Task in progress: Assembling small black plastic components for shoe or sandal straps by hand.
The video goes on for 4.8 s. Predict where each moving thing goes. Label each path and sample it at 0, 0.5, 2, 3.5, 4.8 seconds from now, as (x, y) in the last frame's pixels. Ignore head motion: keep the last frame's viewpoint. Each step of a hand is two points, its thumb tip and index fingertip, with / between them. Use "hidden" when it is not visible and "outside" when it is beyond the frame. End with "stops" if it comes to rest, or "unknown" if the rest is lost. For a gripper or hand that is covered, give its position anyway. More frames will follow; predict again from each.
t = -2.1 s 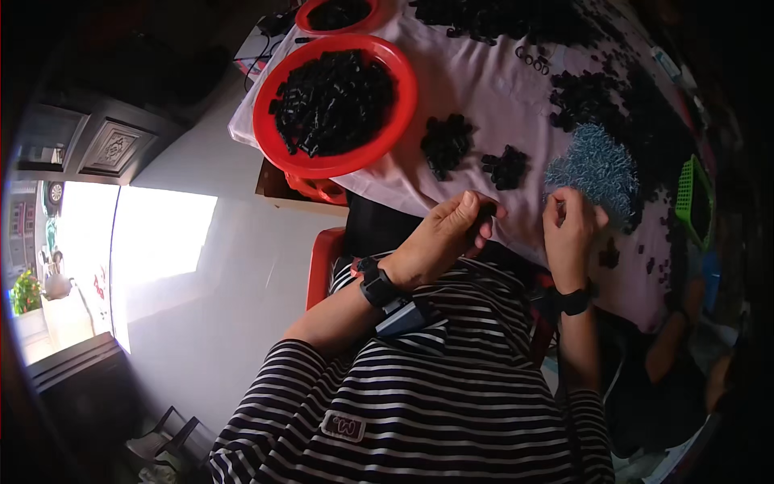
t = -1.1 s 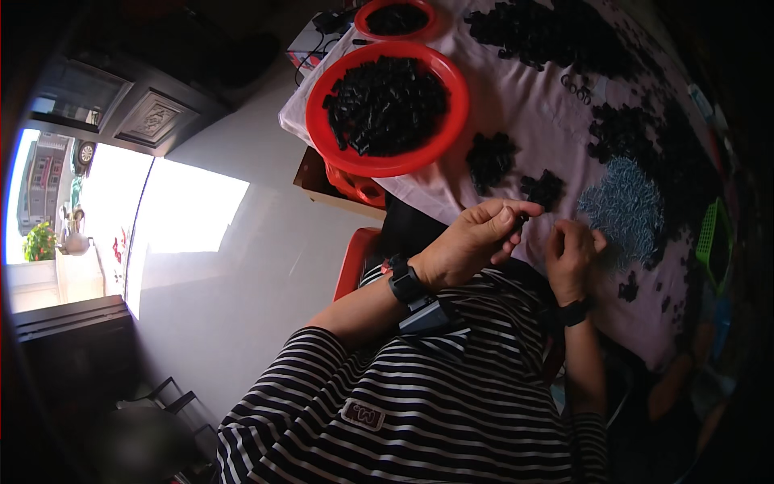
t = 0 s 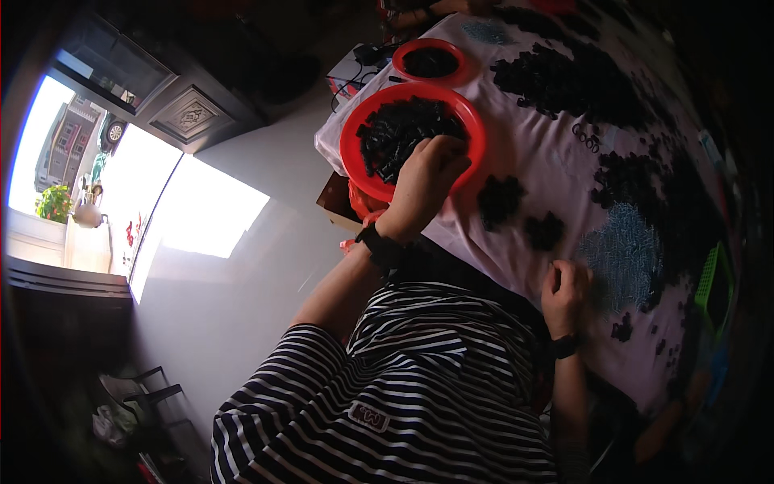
left hand: (466, 167)/(460, 144) (490, 228)/(474, 218) (527, 282)/(529, 275) (526, 291)/(529, 287) (526, 282)/(530, 276)
right hand: (556, 267)/(557, 262) (555, 267)/(556, 260) (535, 282)/(537, 270) (539, 216)/(546, 214) (543, 274)/(541, 260)

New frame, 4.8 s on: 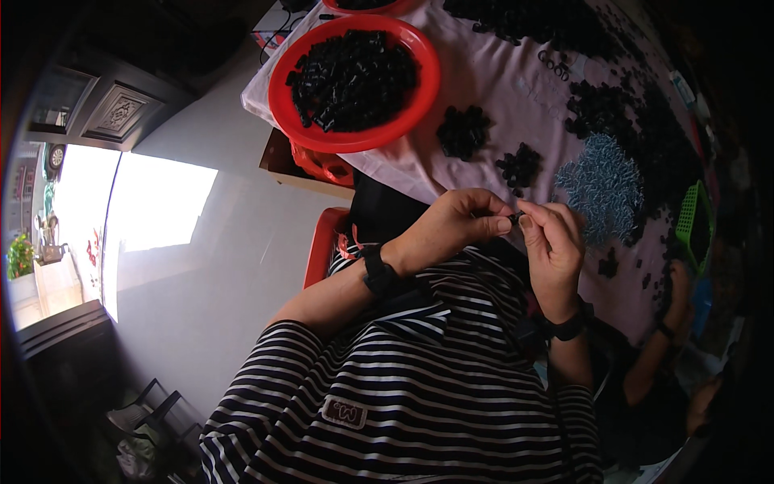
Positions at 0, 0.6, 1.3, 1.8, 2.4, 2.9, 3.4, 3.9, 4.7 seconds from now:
small black plastic component: (512, 220) (511, 220) (507, 237) (501, 244) (495, 212) hidden hidden hidden hidden
small black plastic component: hidden hidden hidden hidden hidden hidden hidden (503, 200) (515, 221)
left hand: (508, 227)/(509, 219) (503, 221)/(505, 220) (507, 221)/(499, 238) (499, 233)/(493, 251) (497, 210)/(507, 216) (493, 216)/(495, 227) (478, 150)/(480, 134) (499, 190)/(502, 202) (508, 222)/(515, 218)
right hand: (525, 217)/(523, 202) (516, 229)/(519, 207) (498, 241)/(514, 229) (495, 250)/(508, 238) (589, 206)/(595, 186) (561, 193)/(564, 189) (564, 190)/(568, 188) (569, 203)/(570, 190) (530, 224)/(527, 210)

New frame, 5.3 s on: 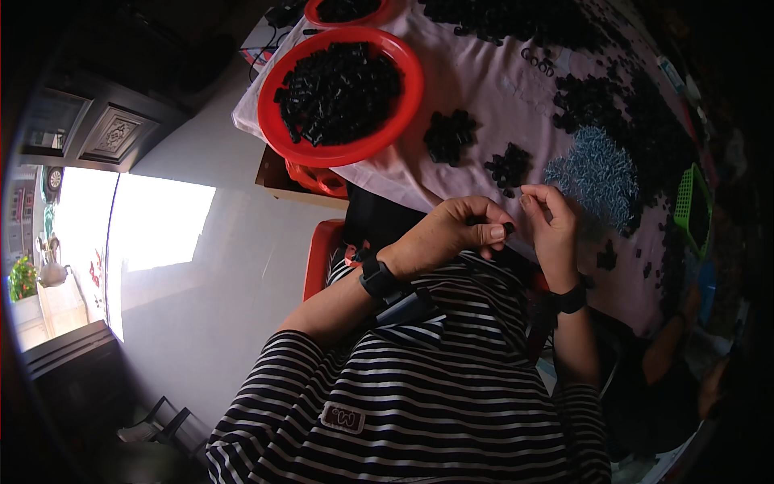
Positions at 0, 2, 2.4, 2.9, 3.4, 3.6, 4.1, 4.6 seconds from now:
small black plastic component: (508, 227) (509, 219) (506, 227) (507, 239) (500, 227) (496, 223) stops
left hand: (502, 228)/(510, 225) (499, 221)/(502, 221) (498, 219)/(504, 224) (503, 226)/(499, 239) (496, 219)/(496, 227) (494, 217)/(497, 220) (491, 207)/(502, 223) (491, 208)/(502, 224)
right hand: (523, 201)/(523, 189) (513, 226)/(513, 205) (499, 237)/(512, 207) (499, 243)/(510, 221) (539, 211)/(544, 196) (554, 193)/(555, 187) (562, 182)/(563, 180) (554, 185)/(554, 179)

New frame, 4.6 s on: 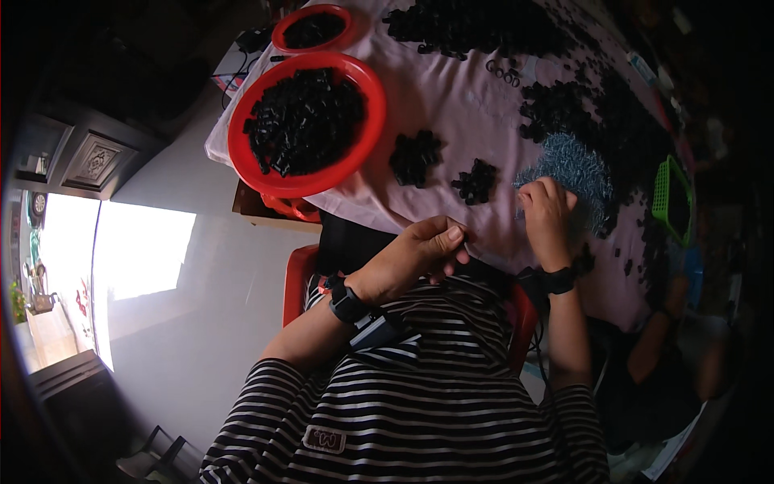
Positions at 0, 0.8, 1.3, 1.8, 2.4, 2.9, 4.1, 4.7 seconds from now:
small black plastic component: (461, 240) (457, 239) (461, 242) (453, 236) (447, 213) hidden hidden hidden
left hand: (459, 227)/(472, 241) (451, 219)/(470, 241) (455, 226)/(472, 242) (443, 209)/(467, 241) (438, 191)/(458, 215) (394, 155)/(392, 124) (454, 228)/(465, 224) (466, 247)/(469, 235)
right hand: (525, 195)/(525, 189) (529, 218)/(527, 206) (525, 218)/(527, 209) (524, 218)/(531, 216) (479, 223)/(486, 221) (479, 221)/(485, 218) (495, 232)/(495, 224) (476, 236)/(476, 227)

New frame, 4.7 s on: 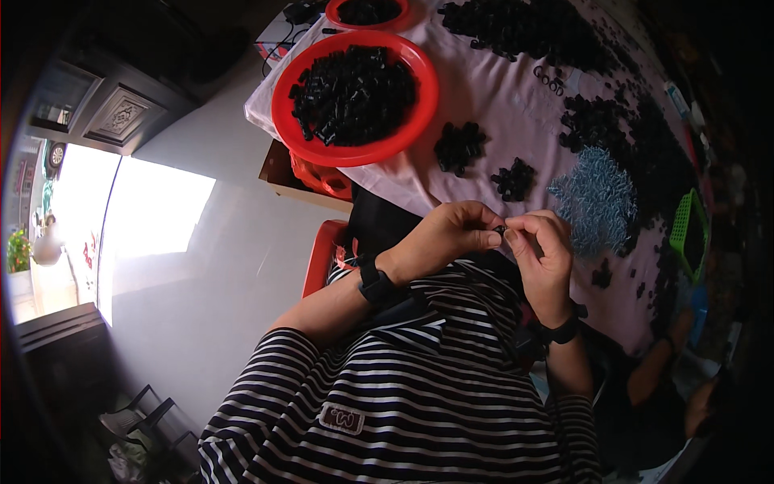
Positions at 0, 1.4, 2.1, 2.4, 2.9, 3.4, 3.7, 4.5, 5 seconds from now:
small black plastic component: (499, 230) (502, 232) (502, 232) (503, 232) (503, 234) (499, 240) (504, 237) (490, 220) (483, 220)
left hand: (500, 240)/(503, 230) (497, 236)/(504, 234) (499, 241)/(500, 230) (500, 241)/(499, 232) (498, 234)/(499, 238) (492, 227)/(494, 233) (498, 226)/(497, 243) (486, 218)/(494, 223) (474, 203)/(489, 222)
right hand: (510, 231)/(513, 222) (530, 222)/(527, 207) (515, 234)/(513, 218) (513, 235)/(510, 220) (510, 239)/(505, 222) (491, 249)/(503, 219) (500, 244)/(513, 220) (560, 218)/(566, 203) (559, 215)/(552, 203)

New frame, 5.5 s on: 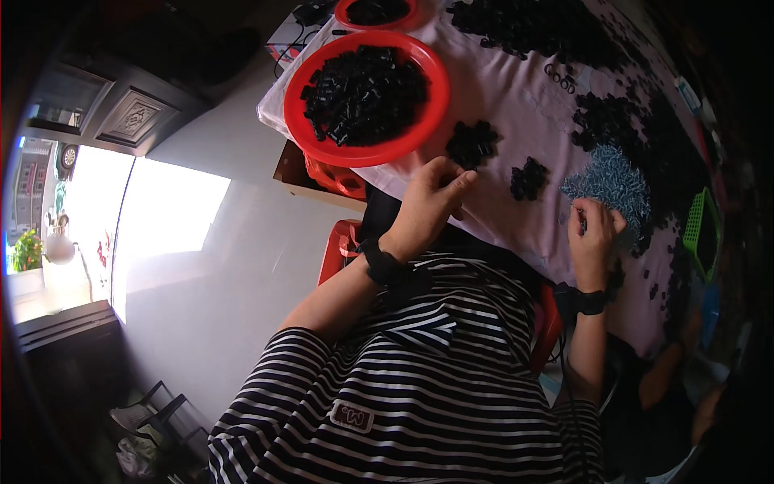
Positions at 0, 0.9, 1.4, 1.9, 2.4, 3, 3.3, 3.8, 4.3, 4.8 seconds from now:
small black plastic component: hidden (497, 210) (515, 233) (514, 236) (513, 241) (514, 245) (514, 243) (513, 232) stops
tiny black plastic insert: hidden hidden hidden hidden hidden hidden hidden (544, 198) (528, 228) (521, 234)
left hand: (473, 181)/(470, 181) (501, 218)/(503, 210) (515, 247)/(516, 234) (513, 249)/(510, 233) (515, 252)/(513, 241) (513, 257)/(516, 243) (514, 255)/(514, 241) (513, 241)/(515, 235) (513, 246)/(515, 234) (514, 249)/(511, 235)
right hand: (575, 209)/(578, 200) (559, 219)/(560, 208) (530, 233)/(533, 225) (524, 239)/(521, 225) (542, 205)/(527, 168) (543, 161)/(539, 152) (534, 163)/(528, 154) (548, 203)/(548, 187) (535, 230)/(531, 213) (528, 237)/(521, 219)

